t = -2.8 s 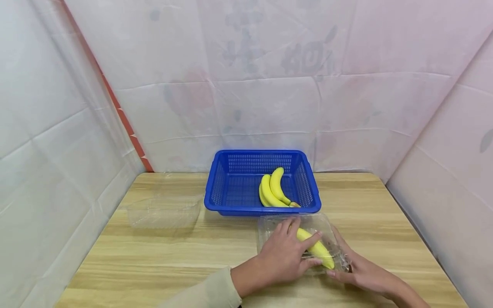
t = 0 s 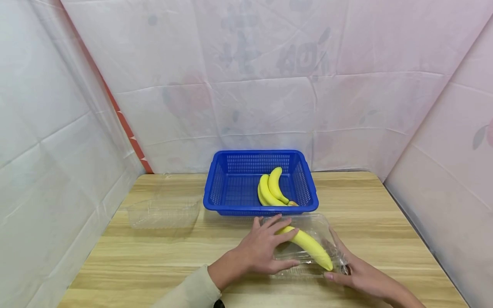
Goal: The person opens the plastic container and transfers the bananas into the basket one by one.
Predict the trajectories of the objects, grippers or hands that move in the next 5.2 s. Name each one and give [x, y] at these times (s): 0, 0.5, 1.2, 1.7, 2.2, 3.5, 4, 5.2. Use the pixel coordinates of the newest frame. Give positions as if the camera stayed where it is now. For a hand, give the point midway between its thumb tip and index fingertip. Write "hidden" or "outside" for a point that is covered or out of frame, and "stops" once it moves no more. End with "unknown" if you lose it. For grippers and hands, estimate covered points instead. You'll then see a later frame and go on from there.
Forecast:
bunch of yellow bananas: [306, 241] [306, 241] [306, 241] [306, 241] [306, 241] [306, 241] [303, 253] [311, 257]
left hand: [305, 249] [305, 247] [303, 250] [303, 244] [304, 244] [297, 224] [296, 197] [279, 196]
right hand: [334, 250] [335, 250] [335, 251] [335, 251] [335, 251] [338, 255] [338, 267] [345, 271]

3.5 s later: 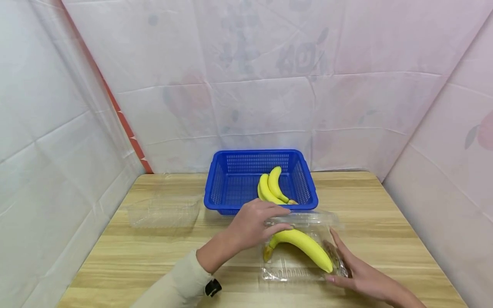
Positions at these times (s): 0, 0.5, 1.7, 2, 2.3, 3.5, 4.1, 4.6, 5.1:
clear plastic clamshell container: [301, 246] [300, 249] [306, 251] stops
bunch of yellow bananas: [303, 241] [303, 251] [311, 255] [312, 255] [312, 255] [313, 255] [313, 256] stops
left hand: [297, 223] [296, 196] [279, 196] [269, 202] [264, 215] [307, 251] [311, 256] [313, 262] [311, 261]
right hand: [337, 253] [337, 264] [343, 269] stops

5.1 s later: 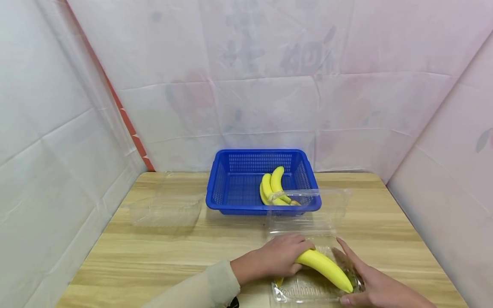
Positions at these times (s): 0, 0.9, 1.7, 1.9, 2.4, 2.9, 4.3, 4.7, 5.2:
bunch of yellow bananas: [317, 261] [318, 260] [318, 259] [318, 258] [317, 250] [314, 245] [291, 232] [279, 226] [258, 209]
left hand: [314, 263] [314, 263] [314, 262] [314, 262] [318, 252] [316, 248] [292, 236] [281, 230] [260, 213]

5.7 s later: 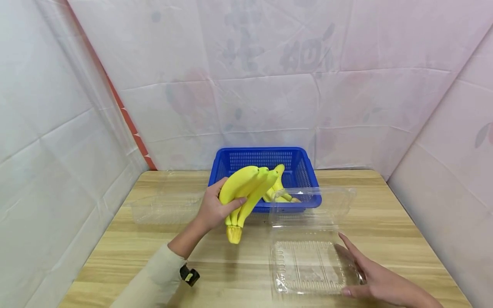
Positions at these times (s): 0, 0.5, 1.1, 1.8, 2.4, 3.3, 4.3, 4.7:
bunch of yellow bananas: [246, 191] [241, 172] [246, 161] [247, 167] [248, 172] stops
left hand: [247, 195] [241, 178] [246, 165] [246, 170] [246, 176] [252, 181] [251, 173] [265, 207]

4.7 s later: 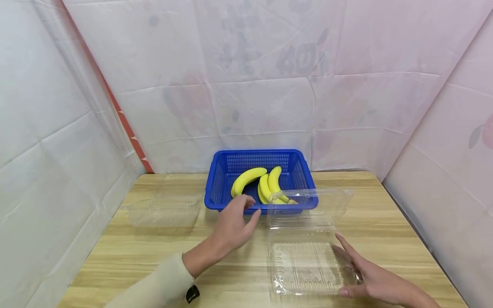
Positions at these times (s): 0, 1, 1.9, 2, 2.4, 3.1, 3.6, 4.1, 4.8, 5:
clear plastic clamshell container: [311, 248] [311, 248] [314, 248] [314, 249] [319, 248] [344, 246] [358, 243] [360, 239] stops
left hand: [263, 209] [283, 239] [285, 237] [286, 238] [291, 239] [318, 237] [335, 233] [339, 228] stops
right hand: [346, 262] [347, 262] [349, 261] [349, 261] [354, 262] [379, 257] [397, 254] [403, 250] [403, 244] [402, 241]

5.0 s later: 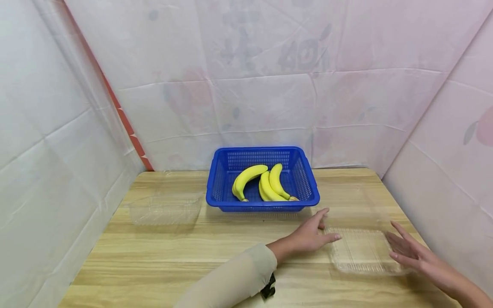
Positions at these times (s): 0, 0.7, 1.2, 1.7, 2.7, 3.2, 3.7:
clear plastic clamshell container: [361, 232] [358, 225] [355, 219] [352, 213] [351, 209] stops
left hand: [342, 223] [340, 218] [335, 212] [333, 210] [331, 206] stops
right hand: [402, 237] [397, 227] [393, 217] [388, 210] [383, 204] stops

